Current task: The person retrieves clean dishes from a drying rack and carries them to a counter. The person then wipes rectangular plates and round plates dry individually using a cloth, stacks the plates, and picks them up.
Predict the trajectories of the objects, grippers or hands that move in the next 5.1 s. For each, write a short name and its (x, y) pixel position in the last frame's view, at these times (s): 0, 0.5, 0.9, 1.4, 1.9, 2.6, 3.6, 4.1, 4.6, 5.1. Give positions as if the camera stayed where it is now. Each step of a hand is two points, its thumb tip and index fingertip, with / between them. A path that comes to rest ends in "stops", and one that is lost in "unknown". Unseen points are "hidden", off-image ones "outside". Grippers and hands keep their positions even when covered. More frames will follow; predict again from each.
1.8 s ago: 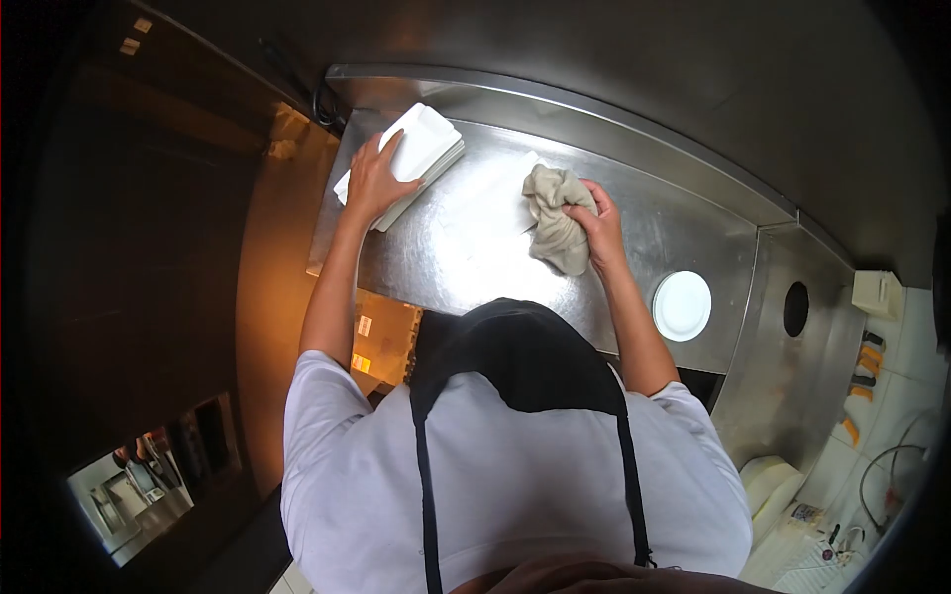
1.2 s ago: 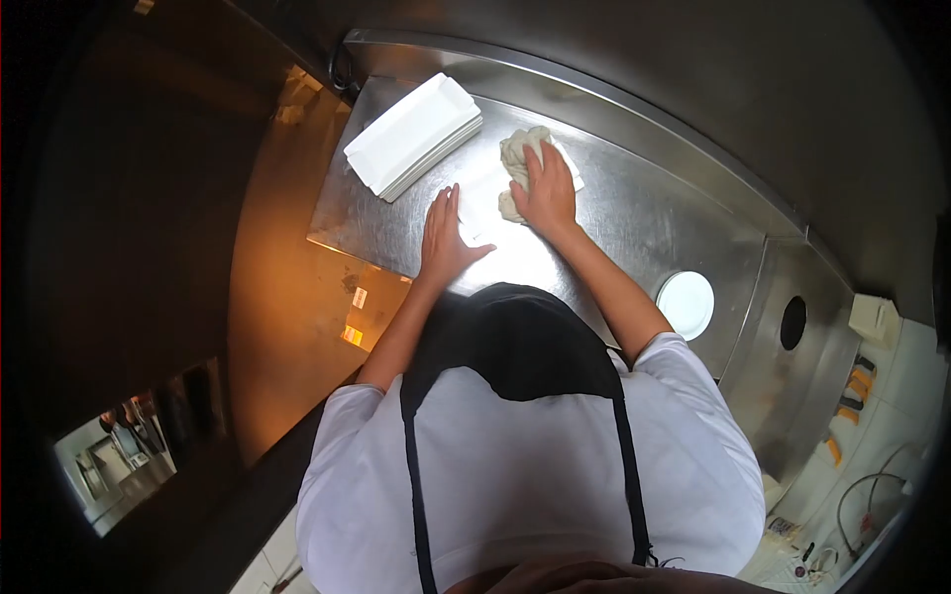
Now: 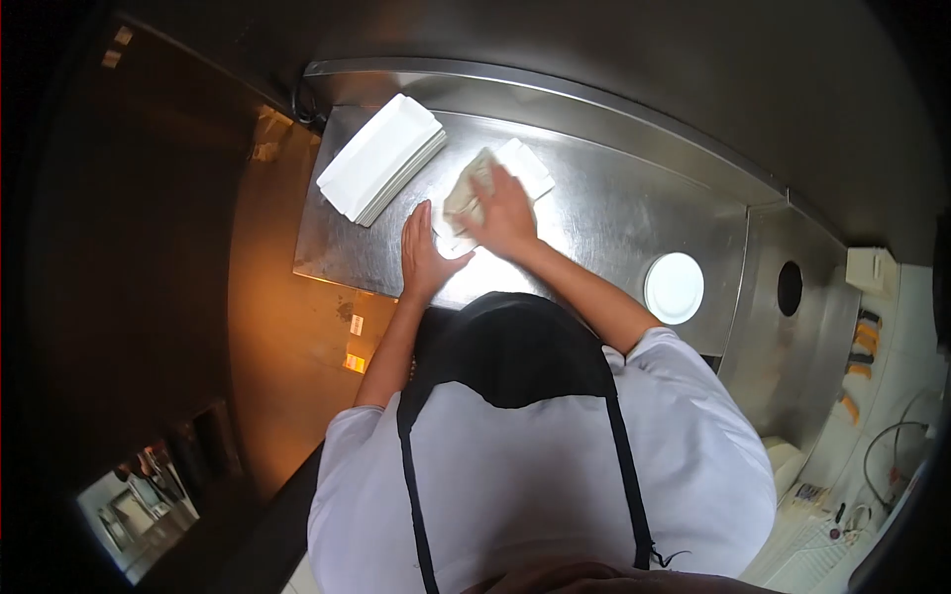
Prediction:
beige cloth: (471, 193) (564, 153) (585, 232) (506, 149) (466, 82) (487, 248) (464, 198) (481, 198) (578, 160) (565, 232)
white rectangular plate: (502, 187) (502, 187) (505, 187) (505, 180) (493, 218) (372, 145) (375, 153) stops
left hand: (466, 251)/(427, 203) (470, 256)/(432, 204) (511, 221)/(498, 162) (491, 169)/(497, 148) (466, 210)/(487, 177) (392, 168)/(365, 117) (471, 246)/(436, 197) (469, 252)/(434, 198) (476, 255)/(439, 195) (517, 178)/(495, 148)
right hand: (468, 213)/(477, 177) (574, 160)/(578, 143) (606, 212)/(598, 199) (511, 192)/(530, 144) (485, 121)/(497, 73) (499, 257)/(496, 224) (465, 229)/(456, 202) (496, 214)/(484, 197) (587, 165)/(589, 145) (577, 222)/(576, 201)

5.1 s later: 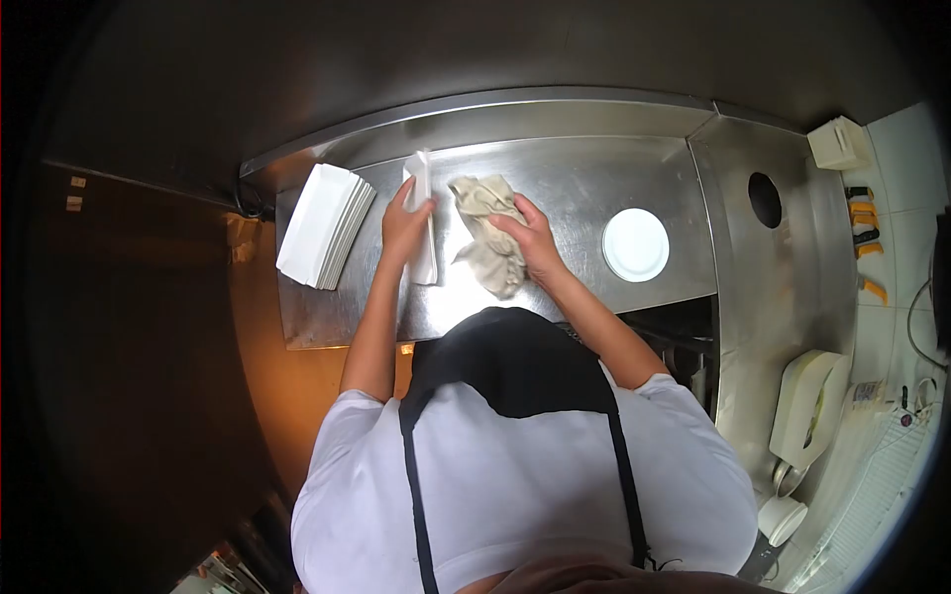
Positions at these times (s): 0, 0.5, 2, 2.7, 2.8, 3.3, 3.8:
beige cloth: (489, 232) (393, 142) (483, 267) (492, 257) (497, 259) (486, 263) hidden
white rectangular plate: (421, 217) (428, 240) (314, 219) stops
white round plate: (636, 244) (636, 244) (636, 244) (619, 236) (595, 222) (476, 195) (449, 189)
left hand: (437, 201)/(413, 182) (382, 212)/(412, 182) (340, 212)/(314, 185) (476, 271)/(467, 247) (479, 278)/(474, 254) (578, 568)/(646, 488) (533, 189)/(531, 160)
right hand: (491, 218)/(488, 200) (413, 178)/(404, 137) outside/(715, 563) (637, 238)/(653, 238) (616, 226)/(630, 226) (499, 232)/(512, 207) (510, 277)/(506, 248)

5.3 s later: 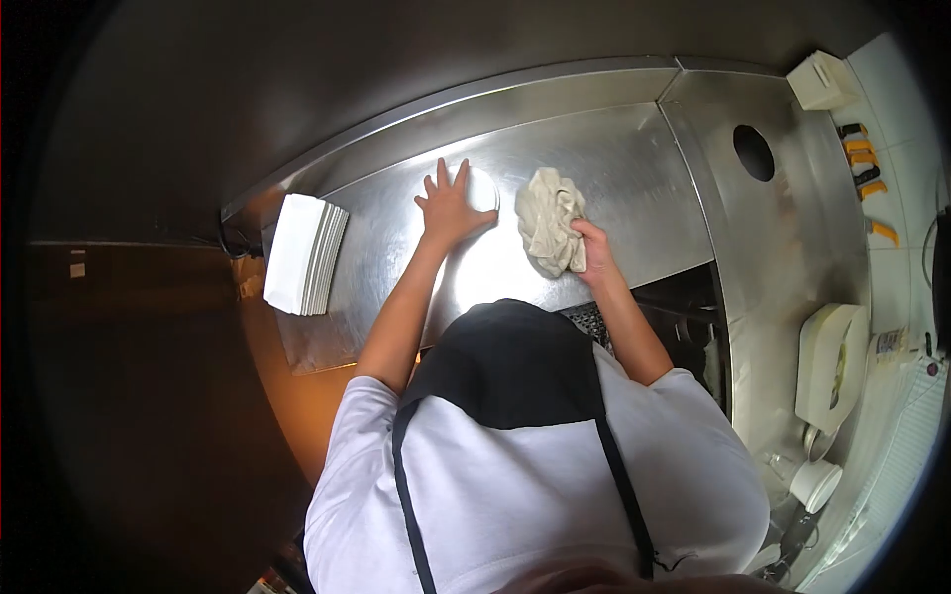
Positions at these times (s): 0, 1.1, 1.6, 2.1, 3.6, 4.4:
beige cloth: (550, 221) (431, 259) (448, 191) (449, 217) (558, 238) (393, 226)
white round plate: (464, 199) (358, 258) (376, 266) stops
white round plate: hidden (460, 201) (460, 201) (460, 201) (469, 194) (369, 218)
left hand: (493, 216)/(463, 161) (366, 258)/(340, 235) (412, 280)/(382, 238) (463, 236)/(415, 193) (496, 213)/(467, 159) (330, 225)/(361, 188)
right hand: (570, 221)/(554, 198) (430, 255)/(419, 226) (462, 204)/(448, 174) (452, 234)/(442, 214) (571, 213)/(555, 203) (404, 228)/(395, 186)

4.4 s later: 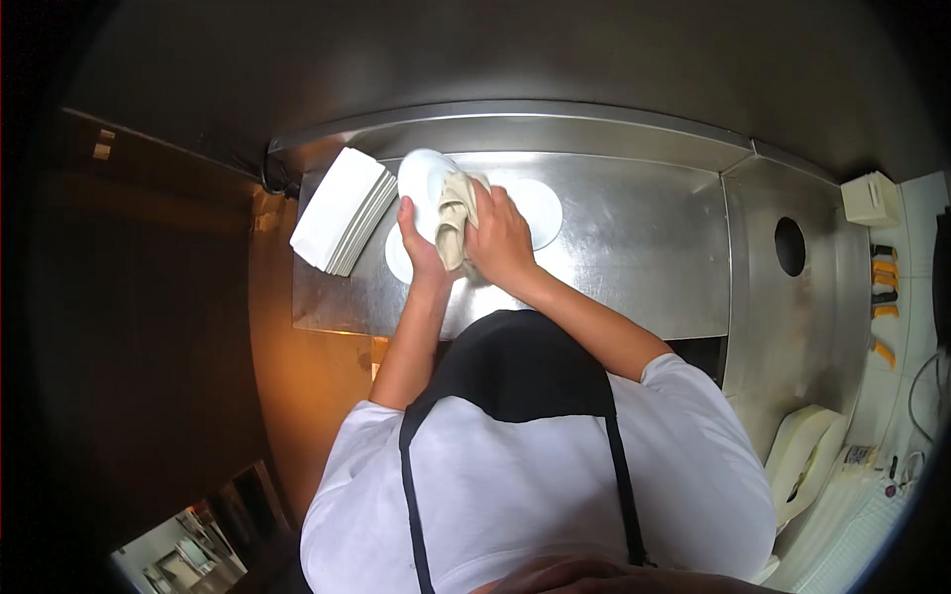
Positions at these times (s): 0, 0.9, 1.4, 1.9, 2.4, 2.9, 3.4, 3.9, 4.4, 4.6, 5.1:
beige cloth: (458, 217) (556, 218) (521, 201) (538, 199) (600, 243) (589, 248) (482, 195) (521, 243) (516, 207) stops
white round plate: (434, 200) (420, 243) (420, 247) (420, 247) (420, 247) (420, 247) (420, 247) hidden hidden hidden hidden
white round plate: (528, 214) (528, 214) (528, 214) (528, 214) (528, 214) (532, 218) (465, 229) (418, 245) (421, 236) stops
left hand: (398, 197)/(436, 168) (451, 270)/(428, 223) (512, 249)/(477, 196) (529, 257)/(497, 190) (542, 255)/(514, 186) (553, 213)/(534, 183) (431, 227)/(466, 191) (444, 268)/(418, 221) (446, 266)/(429, 218) (492, 275)/(492, 236) (638, 428)/(648, 409)
right hand: (469, 223)/(473, 179) (560, 200)/(569, 180) (509, 230)/(510, 204) (533, 208)/(542, 191) (624, 218)/(597, 210) (601, 248)/(598, 229) (486, 230)/(496, 198) (533, 218)/(517, 216) outside outside (664, 549)/(669, 543)

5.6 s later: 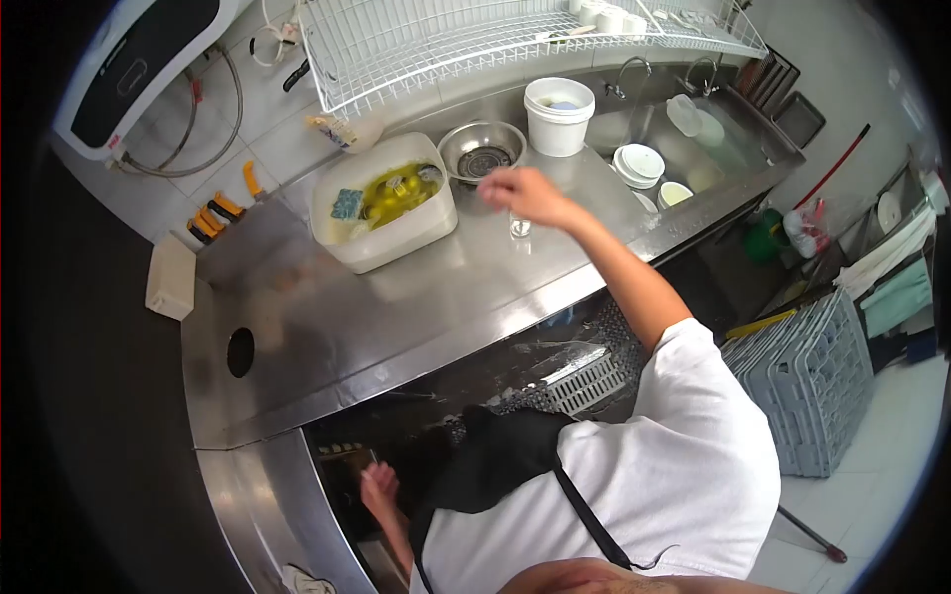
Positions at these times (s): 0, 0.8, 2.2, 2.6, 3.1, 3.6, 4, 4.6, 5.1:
white-handled kitchen knife: hidden hidden (357, 564) outside outside outside outside outside outside
left hand: (363, 470)/(373, 462) (626, 91)/(638, 90) (388, 566)/(369, 557) outside outside outside outside outside outside
right hand: (490, 194)/(481, 190) (565, 13)/(559, 8) (375, 571)/(387, 565) outside outside outside outside outside outside

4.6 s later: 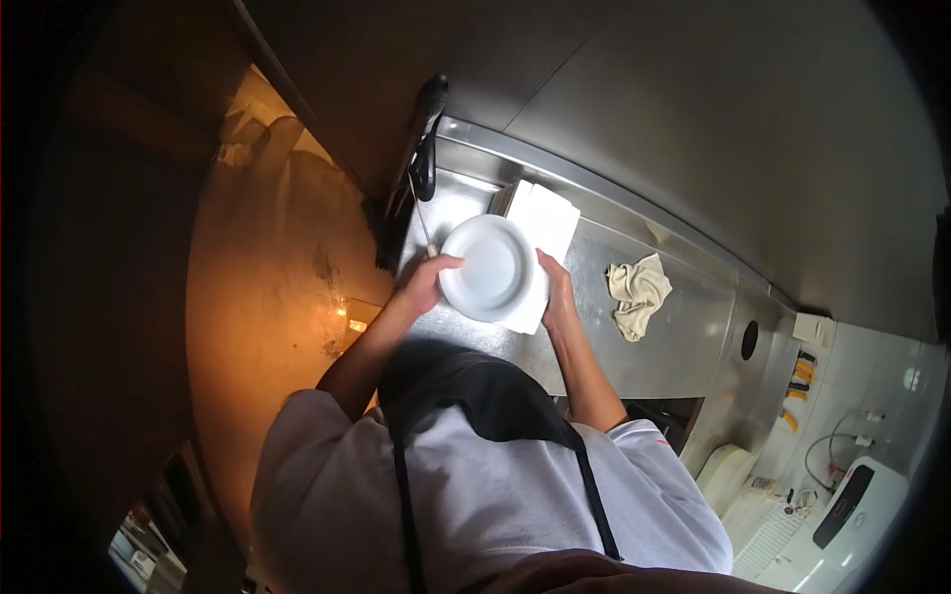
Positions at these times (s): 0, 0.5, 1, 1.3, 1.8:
white rectangular plate: (539, 249) (559, 258) (592, 291) (611, 324) (561, 325)
stack of white rectangular plates: (532, 252) (535, 252) (560, 275) (584, 330) (540, 332)
white round plate: (487, 267) (520, 302) (566, 354) (477, 408) (379, 506)
white-handled kitchen knife: (422, 224) (451, 263) (487, 292) (370, 388) (365, 525)
left hand: (458, 259)/(470, 248) (487, 301)/(499, 286) (529, 342)/(536, 321) (437, 404)/(439, 375) (379, 512)/(369, 489)
right hand: (539, 250)/(524, 251) (561, 263)/(542, 265) (585, 295)/(572, 301) (604, 322)/(594, 324) (564, 324)/(560, 326)

